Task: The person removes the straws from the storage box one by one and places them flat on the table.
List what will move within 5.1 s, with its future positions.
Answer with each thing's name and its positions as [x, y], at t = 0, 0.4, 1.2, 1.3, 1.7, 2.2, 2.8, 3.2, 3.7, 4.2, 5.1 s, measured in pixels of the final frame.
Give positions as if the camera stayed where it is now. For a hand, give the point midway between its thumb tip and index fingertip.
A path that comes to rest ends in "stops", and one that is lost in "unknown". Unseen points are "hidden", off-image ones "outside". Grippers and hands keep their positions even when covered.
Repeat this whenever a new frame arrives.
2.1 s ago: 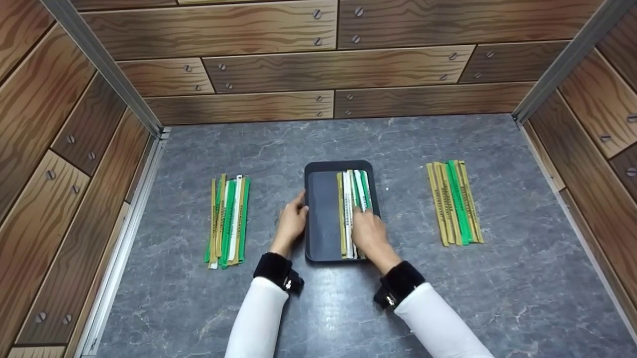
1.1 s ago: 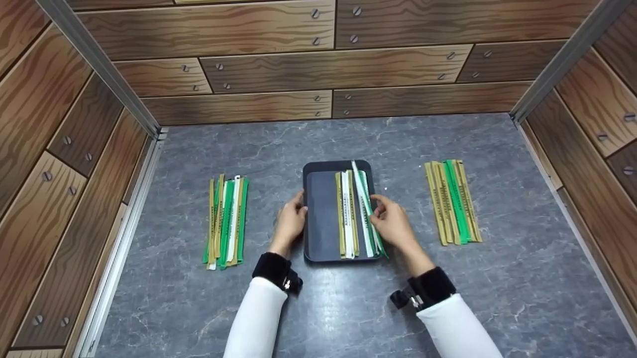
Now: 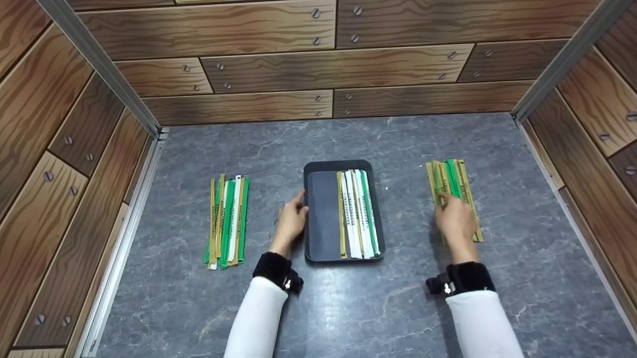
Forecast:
white wrapped straw: [356, 213] [356, 213] [356, 213] [354, 212] [351, 212] [351, 212] [362, 207] [397, 205] [439, 206] [453, 203] [448, 205]
right hand: [446, 203] [435, 198] [363, 217] [363, 218] [365, 223] [364, 220] [373, 212] [405, 208] [445, 210] [458, 205] [369, 215]

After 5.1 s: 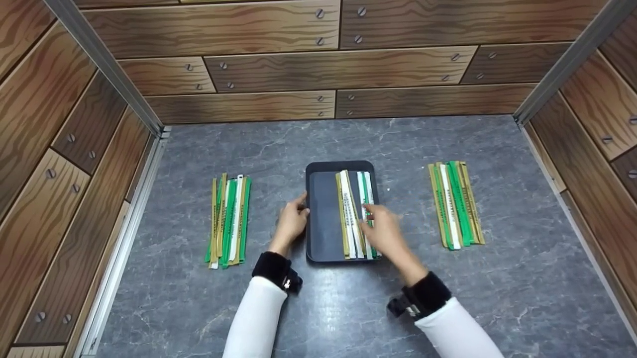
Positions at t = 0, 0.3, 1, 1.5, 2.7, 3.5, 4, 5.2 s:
white wrapped straw: [364, 210] [364, 210] [360, 209] [358, 209] [377, 189] [460, 197] [455, 200] [455, 200]
green wrapped straw: [368, 203] [368, 203] [368, 203] [368, 203] [368, 203] [368, 203] [368, 203] [354, 210]

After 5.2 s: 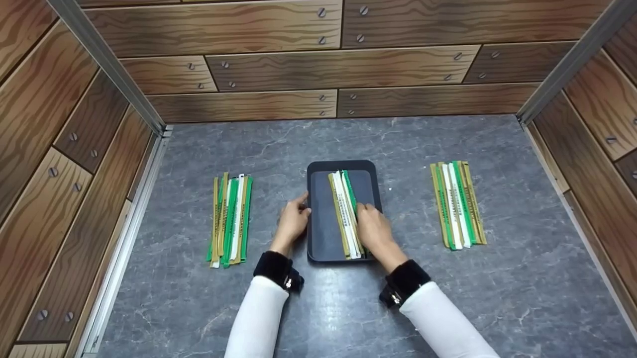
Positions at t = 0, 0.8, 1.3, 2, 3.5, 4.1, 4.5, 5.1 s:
green wrapped straw: [355, 210] [361, 210] [380, 199] [452, 197] [467, 201] stops
right hand: [367, 216] [371, 218] [391, 206] [459, 204] [364, 226] [370, 228] [371, 229] [372, 221]

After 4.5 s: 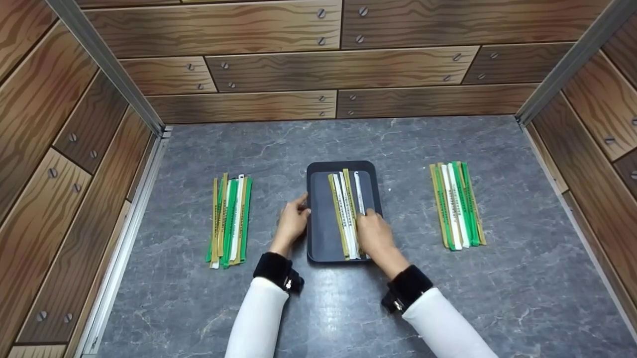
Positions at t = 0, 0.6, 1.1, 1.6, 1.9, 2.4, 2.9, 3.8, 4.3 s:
white wrapped straw: [361, 207] [362, 205] [382, 196] [439, 195] [462, 202] stops
right hand: [371, 229] [372, 221] [394, 206] [446, 209] [469, 214] [474, 205] [401, 209] [362, 222] [365, 223]

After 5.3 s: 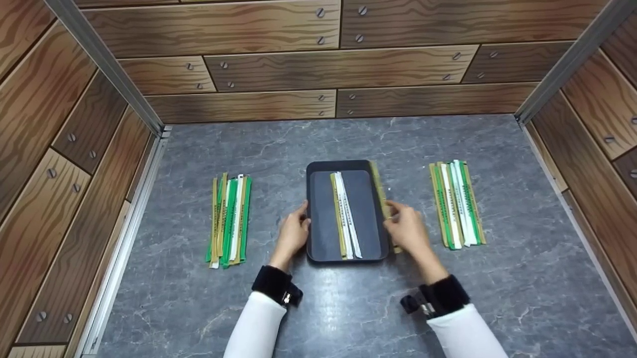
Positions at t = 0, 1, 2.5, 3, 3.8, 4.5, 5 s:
gold wrapped straw: [385, 206] [466, 201] stops
white wrapped straw: [349, 214] [349, 214] [349, 213] [350, 212] [355, 207] [420, 194] [460, 199]
right hand: [395, 215] [466, 206] [356, 229] [361, 229] [368, 221] [432, 211] [471, 214]

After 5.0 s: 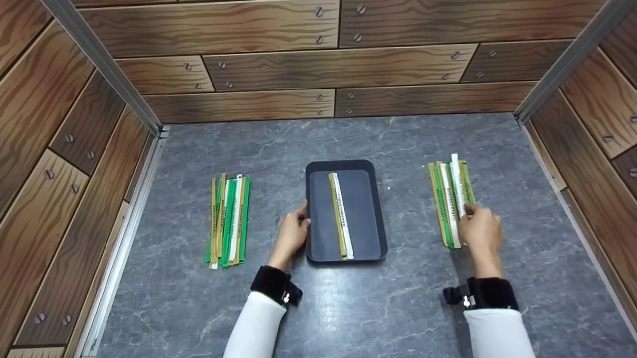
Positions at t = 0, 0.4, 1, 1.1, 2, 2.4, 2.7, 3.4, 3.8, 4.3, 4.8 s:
white wrapped straw: [343, 215] [343, 215] [343, 215] [343, 215] [349, 212] [353, 212] [356, 210] [437, 196] [447, 201] [436, 200] [436, 200]
right hand: [470, 213] [449, 202] [365, 218] [357, 223] [357, 229] [364, 229] [369, 220] [448, 209] [456, 211] [418, 210] [351, 227]

